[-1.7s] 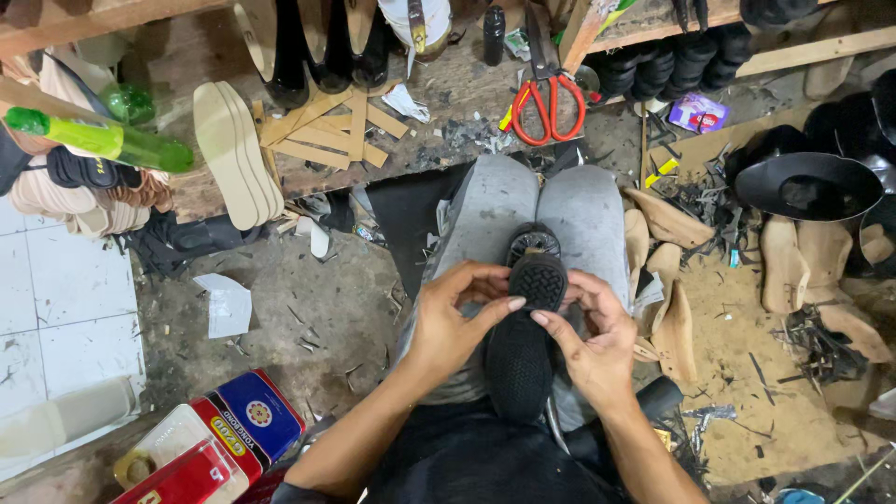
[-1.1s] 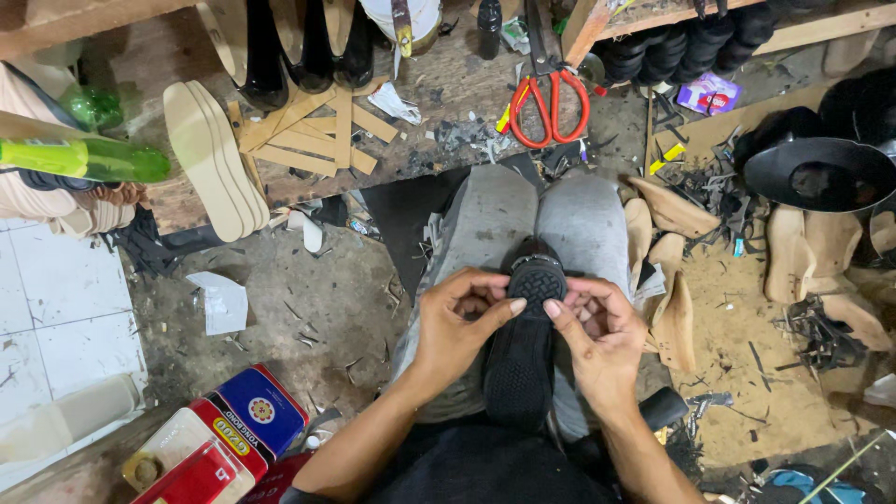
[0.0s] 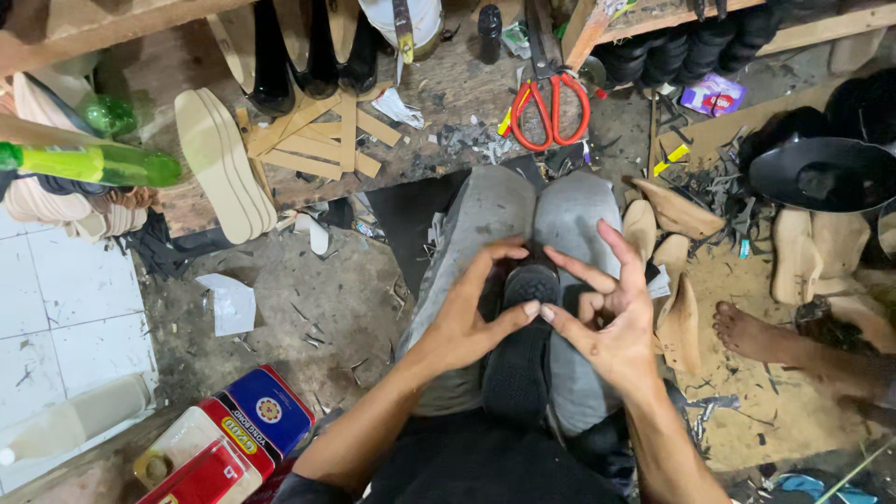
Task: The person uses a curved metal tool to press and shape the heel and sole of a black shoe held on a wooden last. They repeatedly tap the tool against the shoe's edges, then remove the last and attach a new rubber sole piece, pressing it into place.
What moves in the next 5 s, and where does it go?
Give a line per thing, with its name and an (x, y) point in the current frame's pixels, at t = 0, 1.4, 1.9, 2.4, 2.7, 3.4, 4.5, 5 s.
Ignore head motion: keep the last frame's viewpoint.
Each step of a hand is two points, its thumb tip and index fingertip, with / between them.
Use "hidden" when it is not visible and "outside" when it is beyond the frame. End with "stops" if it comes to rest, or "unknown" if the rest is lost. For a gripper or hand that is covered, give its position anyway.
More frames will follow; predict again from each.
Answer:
black shoe with rubber sole on a wooden last: (521, 330) (500, 293) (521, 251) (512, 243) (506, 247) (520, 242) (501, 255) (500, 254)
left hand: (537, 307)/(524, 247) (526, 332)/(521, 289) (477, 273)/(466, 231) (479, 271)/(462, 234) (478, 272)/(460, 236) (516, 265)/(498, 225) (573, 289)/(582, 229) (580, 281)/(587, 229)
right hand: (547, 310)/(601, 225) (521, 334)/(607, 293) (505, 284)/(521, 250) (492, 267)/(510, 255) (506, 276)/(525, 239) (539, 279)/(548, 248) (601, 275)/(616, 258) (609, 275)/(616, 257)

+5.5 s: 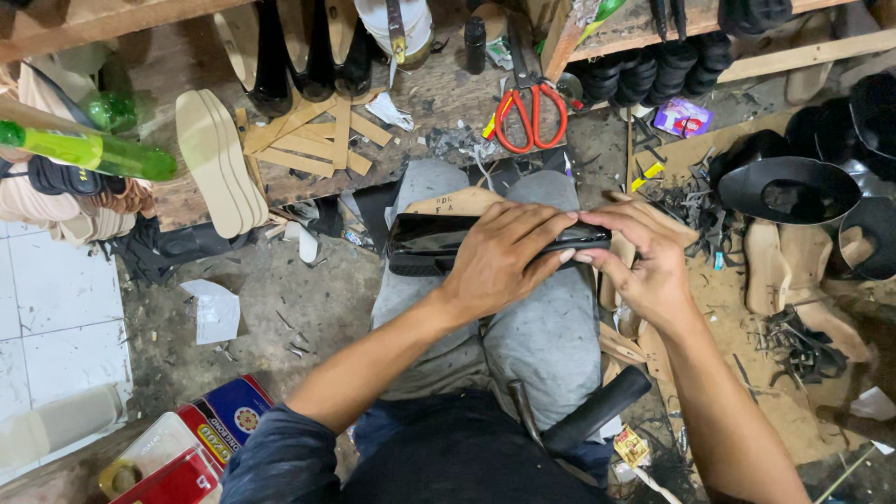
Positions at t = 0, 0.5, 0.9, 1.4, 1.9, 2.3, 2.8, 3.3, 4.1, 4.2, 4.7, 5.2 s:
black shoe with rubber sole on a wooden last: (487, 235) (491, 236) (493, 238) (514, 246) (512, 255) (517, 257) (503, 266) (500, 254) (495, 247) (495, 248) (504, 244) (513, 249)
left hand: (566, 258)/(571, 214) (562, 265)/(568, 215) (568, 265)/(575, 207) (524, 268)/(510, 201) (530, 296)/(522, 243) (519, 280)/(511, 246) (511, 300)/(496, 255) (476, 278)/(473, 246) (467, 269)/(446, 235) (458, 269)/(440, 236) (515, 286)/(512, 259) (528, 279)/(514, 265)
right hand: (577, 257)/(584, 215) (581, 255)/(584, 223) (577, 242)/(587, 207) (528, 274)/(567, 188) (541, 282)/(558, 276) (528, 284)/(572, 263) (521, 282)/(543, 270) (500, 285)/(530, 262) (484, 274)/(509, 242) (482, 288)/(509, 232) (558, 278)/(577, 253) (560, 281)/(581, 253)

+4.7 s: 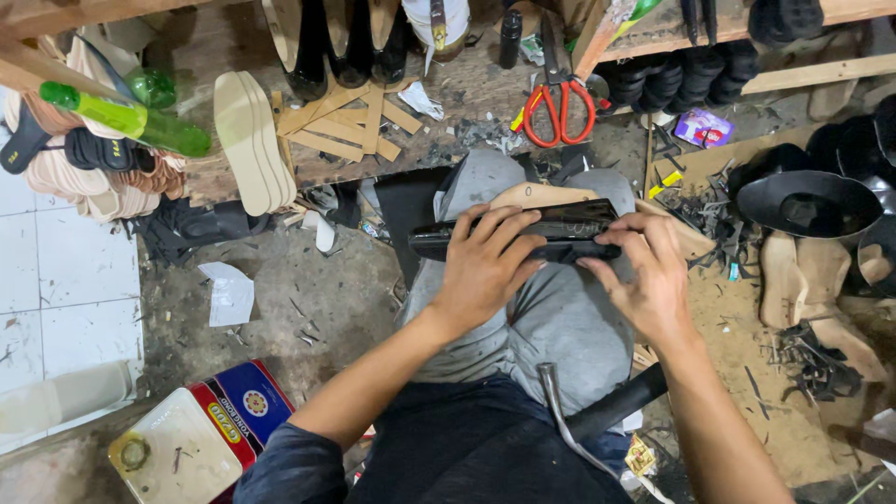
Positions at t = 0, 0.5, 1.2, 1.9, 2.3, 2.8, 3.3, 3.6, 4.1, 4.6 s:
black shoe with rubber sole on a wooden last: (532, 228) (541, 233) (542, 234) (533, 228) (522, 230) (520, 230) (520, 236) (518, 236) (519, 236) (510, 235)
left hand: (542, 270)/(540, 242) (554, 264)/(542, 248) (523, 268)/(527, 241) (514, 258)/(515, 221) (502, 260)/(493, 250) (507, 255)/(497, 241) (488, 259)/(481, 216) (492, 256)/(484, 223) (468, 259)/(469, 223) (437, 247)/(447, 221)
right hand: (583, 265)/(605, 240) (585, 268)/(609, 240) (570, 275)/(579, 220) (548, 250)/(562, 218) (535, 261)/(545, 248) (536, 251)/(542, 229) (521, 258)/(525, 230) (501, 255)/(510, 225) (480, 262)/(490, 223) (499, 266)/(504, 216)

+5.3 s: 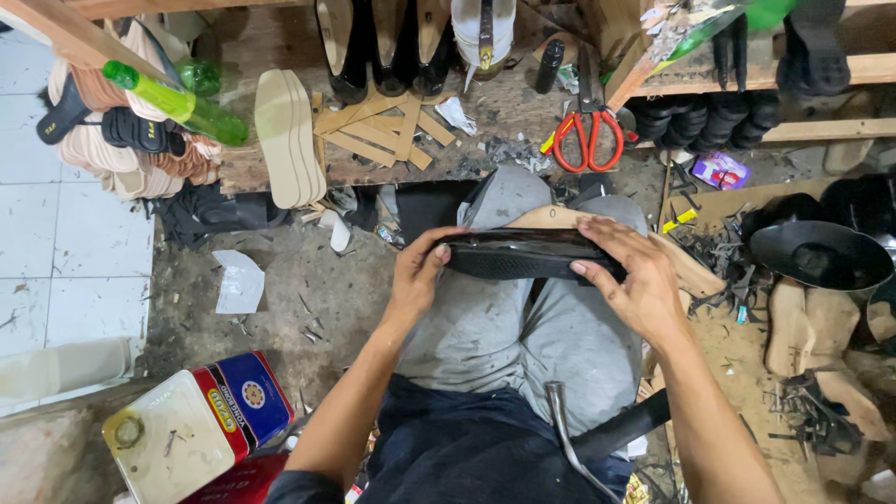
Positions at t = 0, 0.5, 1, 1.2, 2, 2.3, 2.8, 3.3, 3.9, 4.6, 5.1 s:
black shoe with rubber sole on a wooden last: (529, 249) (516, 246) (546, 339) (541, 345) (537, 340) (535, 329) (524, 357) (519, 346) (508, 340) (509, 328) (513, 320)
curved metal hammer with black handle: (577, 447) (577, 447) (577, 447) (577, 447) (577, 447) (577, 447) (577, 447) (605, 458) (630, 335) (613, 270) (604, 239)
left hand: (445, 247)/(460, 233) (465, 212)/(473, 194) (550, 320)/(547, 272) (542, 325)/(537, 280) (526, 363)/(516, 289) (534, 355)/(513, 282) (537, 291)/(557, 233) (551, 299)/(563, 246) (546, 220)/(561, 247) (541, 207)/(554, 245) (542, 205)/(555, 241)
right hand: (576, 270)/(585, 229) (536, 296)/(542, 209) (567, 306)/(571, 275) (564, 310)/(569, 279) (523, 377)/(582, 282) (496, 377)/(586, 301) (566, 380)/(566, 349) (610, 478)/(590, 437) (620, 322)/(603, 299) (575, 290)/(568, 279) (598, 251)/(580, 250)

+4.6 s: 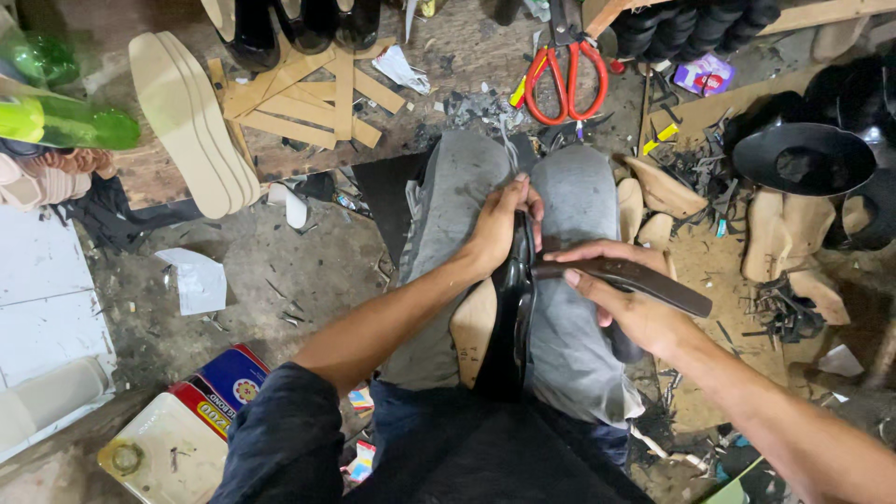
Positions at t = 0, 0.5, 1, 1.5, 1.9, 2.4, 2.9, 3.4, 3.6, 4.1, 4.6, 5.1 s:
black shoe with rubber sole on a wooden last: (500, 315) (503, 305) (506, 307) (503, 314) (532, 296) (596, 294) (580, 333) (545, 336) (549, 337) (538, 323) (519, 358) (552, 318)
curved metal hammer with black handle: (619, 280) (605, 239) (607, 206) (613, 162) outside outside outside outside outside outside outside outside
left hand: (519, 175)/(537, 214) (520, 170)/(538, 208) (520, 173)/(539, 214) (522, 176)/(538, 205) (566, 172)/(629, 181) (654, 191)/(702, 201) (672, 271)/(687, 287) (674, 321)/(674, 333) (685, 336)/(683, 345) (673, 348)/(675, 349) (501, 349)/(435, 309) (563, 325)/(556, 302)
right hand: (570, 281)/(559, 264) (594, 239)/(571, 233) (574, 220)/(568, 213) (560, 204)/(551, 196) (680, 289)/(656, 249) (698, 391)/(704, 347) (722, 432)/(709, 394) (705, 423)/(699, 382) (687, 420)/(686, 381) (691, 413)/(690, 378) (632, 443)/(621, 402) (664, 457)/(652, 420)

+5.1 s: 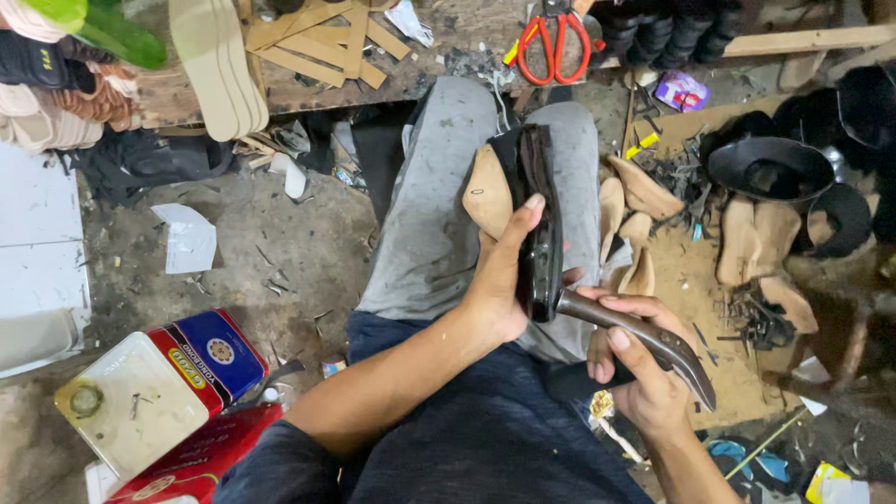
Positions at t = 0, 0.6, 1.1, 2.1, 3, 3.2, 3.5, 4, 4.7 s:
black shoe with rubber sole on a wooden last: (524, 217) (518, 211) (519, 212) (519, 210) (518, 213) (518, 209) (517, 207) (508, 250) (499, 233)
curved metal hammer with black handle: (633, 339) (631, 347) (634, 349) (638, 297) (628, 208) (619, 181) (618, 163) (605, 274) (606, 225)
left hand: (531, 213)/(529, 212) (532, 232)/(517, 227) (535, 239)/(517, 226) (542, 254)/(501, 219) (541, 256)/(506, 224) (542, 250)/(509, 219) (540, 249)/(518, 219) (485, 222)/(483, 172) (526, 176)/(532, 173)
right hand: (618, 335)/(609, 306) (613, 323)/(600, 301) (592, 331)/(592, 312) (600, 282)/(600, 274) (589, 198)/(588, 197) (583, 169)/(584, 170) (578, 153)/(578, 154) (603, 256)/(583, 242) (573, 217)/(574, 209)

